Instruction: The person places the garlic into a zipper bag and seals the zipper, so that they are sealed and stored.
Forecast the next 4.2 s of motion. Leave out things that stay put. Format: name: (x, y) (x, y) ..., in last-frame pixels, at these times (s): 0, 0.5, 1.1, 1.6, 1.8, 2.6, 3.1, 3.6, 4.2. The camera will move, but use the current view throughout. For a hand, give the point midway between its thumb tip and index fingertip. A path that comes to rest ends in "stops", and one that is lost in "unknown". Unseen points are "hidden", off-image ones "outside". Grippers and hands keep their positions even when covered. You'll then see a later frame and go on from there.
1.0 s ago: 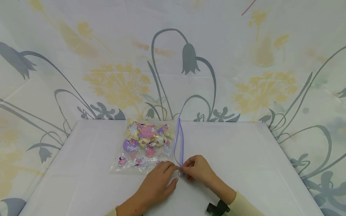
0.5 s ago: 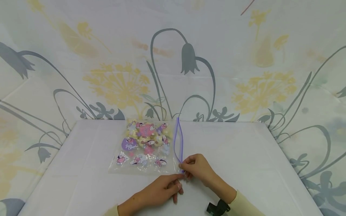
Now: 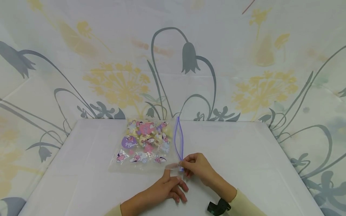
left hand: (182, 170) (183, 173) (183, 175) (182, 176) (182, 176) (183, 176) (183, 179) (183, 178) (184, 194)
right hand: (182, 165) (181, 166) (182, 172) (181, 170) (181, 168) (182, 146) (185, 128) (185, 122) (186, 124)

